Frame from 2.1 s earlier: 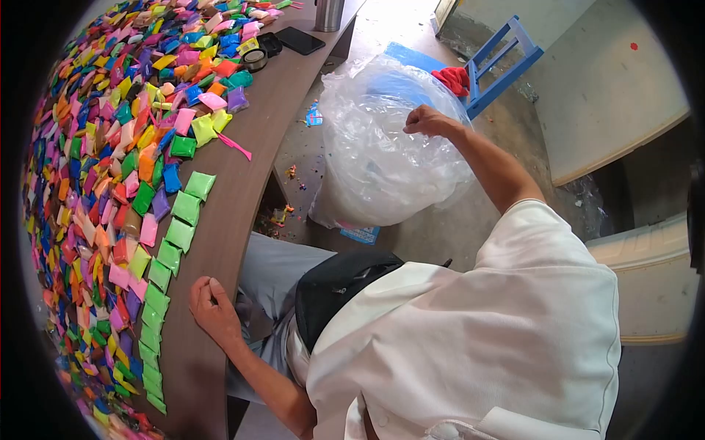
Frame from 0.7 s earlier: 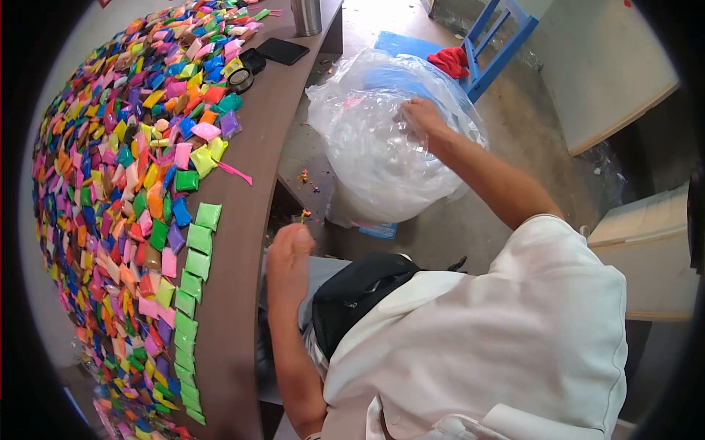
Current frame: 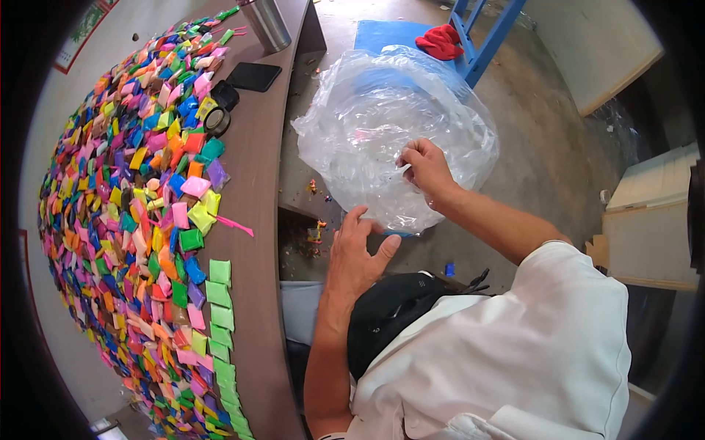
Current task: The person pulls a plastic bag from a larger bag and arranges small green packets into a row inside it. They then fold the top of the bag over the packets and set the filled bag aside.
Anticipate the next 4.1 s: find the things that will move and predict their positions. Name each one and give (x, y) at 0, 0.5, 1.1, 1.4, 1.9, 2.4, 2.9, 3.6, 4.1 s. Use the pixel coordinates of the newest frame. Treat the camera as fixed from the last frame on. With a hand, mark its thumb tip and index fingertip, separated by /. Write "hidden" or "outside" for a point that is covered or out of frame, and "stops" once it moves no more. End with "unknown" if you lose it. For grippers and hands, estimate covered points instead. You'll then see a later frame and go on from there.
small clear plastic bag: (386, 181) (382, 201) (357, 237) (314, 248) (270, 324) (247, 342) (243, 355) (263, 358) (279, 355)
left hand: (396, 239)/(375, 230) (390, 227)/(380, 226) (346, 264)/(356, 264) (303, 288)/(315, 300) (256, 352)/(277, 353) (258, 387)/(279, 389) (241, 401)/(257, 389) (249, 400)/(262, 386) (255, 382)/(266, 367)
right hand: (403, 154)/(403, 154) (393, 167)/(394, 169) (407, 134)/(407, 136) (396, 126)/(396, 125) (313, 318)/(299, 299) (255, 298)/(247, 294) (251, 324)/(243, 317) (280, 320)/(270, 329) (264, 325)/(272, 318)

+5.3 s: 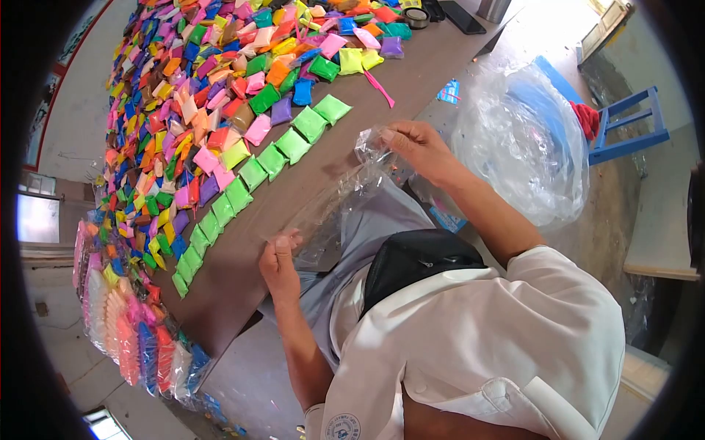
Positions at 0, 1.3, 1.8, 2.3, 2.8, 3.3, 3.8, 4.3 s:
small clear plastic bag: (336, 203) (336, 204) (331, 205) (315, 195) (297, 213) (303, 223) (330, 213) (330, 209)
left hand: (281, 237)/(293, 239) (261, 245)/(274, 257) (262, 245)/(276, 257) (259, 246)/(275, 256) (261, 247)/(278, 255) (270, 247)/(286, 250) (267, 250)/(283, 257) (268, 249)/(283, 258)
right hand: (384, 137)/(375, 143) (389, 133)/(396, 146) (393, 124)/(399, 136) (338, 260)/(320, 235) (313, 197)/(301, 176) (316, 195)/(309, 184) (304, 117)/(303, 117) (371, 171)/(359, 141)

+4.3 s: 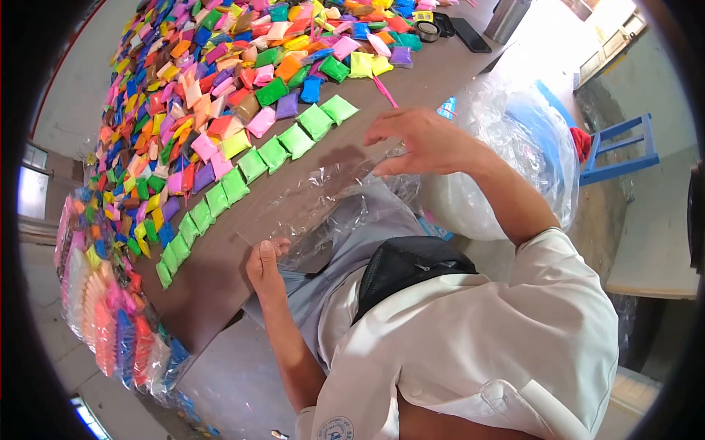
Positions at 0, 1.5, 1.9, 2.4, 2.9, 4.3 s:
small clear plastic bag: (331, 207) (330, 204) (329, 225) (295, 205) (262, 209) (281, 205)
left hand: (264, 242)/(278, 253) (266, 244)/(280, 248) (266, 246)/(282, 248) (222, 250)/(243, 253) (209, 260)/(225, 262) (228, 252)/(239, 249)
right hand: (381, 170)/(371, 139) (374, 249)/(375, 224) (365, 254)/(357, 242) (305, 268)/(296, 262) (282, 262)/(269, 251) (321, 249)/(310, 229)

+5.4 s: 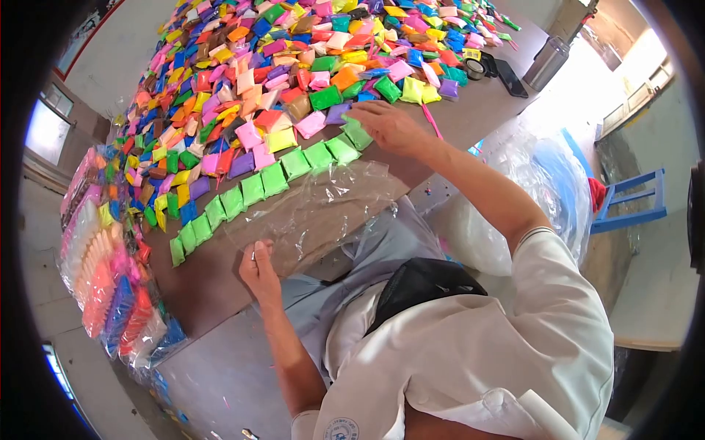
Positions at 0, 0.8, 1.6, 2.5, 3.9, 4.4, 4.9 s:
small clear plastic bag: (325, 211) (321, 214) (301, 230) (311, 211) (318, 209) (301, 214) (320, 217)
pair of light green packets: (359, 132) (383, 135) (339, 203) (285, 242) (278, 253) (283, 257) (283, 256)
right hand: (369, 127)/(351, 112) (392, 144)/(381, 118) (333, 209)/(337, 193) (280, 248)/(287, 230) (289, 267)/(278, 243) (296, 257)/(291, 238) (348, 167)/(331, 138)

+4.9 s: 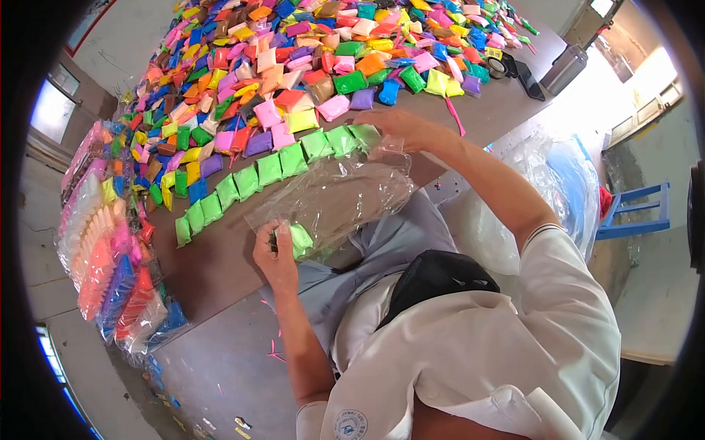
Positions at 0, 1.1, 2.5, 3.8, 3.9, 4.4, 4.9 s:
pair of light green packets: (355, 137) (356, 133) (313, 226) stops
right hand: (372, 151)/(357, 122) (355, 146)/(346, 117) (314, 242)/(316, 204) (316, 230)/(326, 216) (313, 227)/(327, 216) (327, 230)/(323, 211) (331, 236)/(327, 216)

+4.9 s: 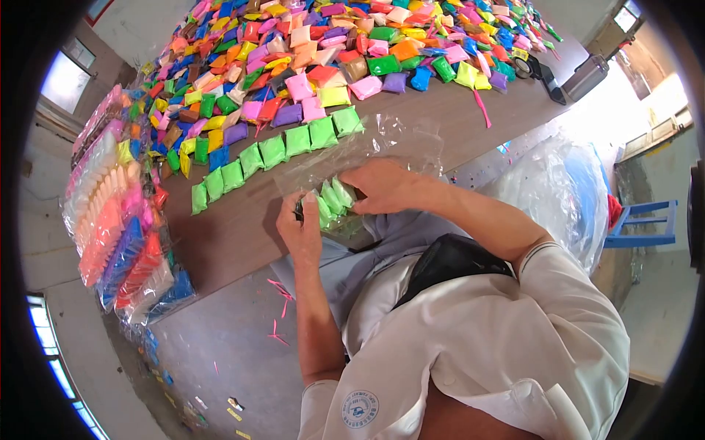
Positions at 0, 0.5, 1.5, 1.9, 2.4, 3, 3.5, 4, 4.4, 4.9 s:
pair of light green packets: (334, 126) (334, 126) (323, 125) (319, 136) (373, 72) (363, 168) (359, 183) (364, 185) stops
right hand: (359, 209)/(355, 189) (361, 96)/(358, 86) (337, 127)/(317, 106) (334, 150)/(306, 126) (370, 84)/(362, 68) (361, 181)/(368, 159) (372, 190)/(379, 176) (387, 191)/(369, 171) (390, 198)/(378, 171) (393, 189)/(382, 174)

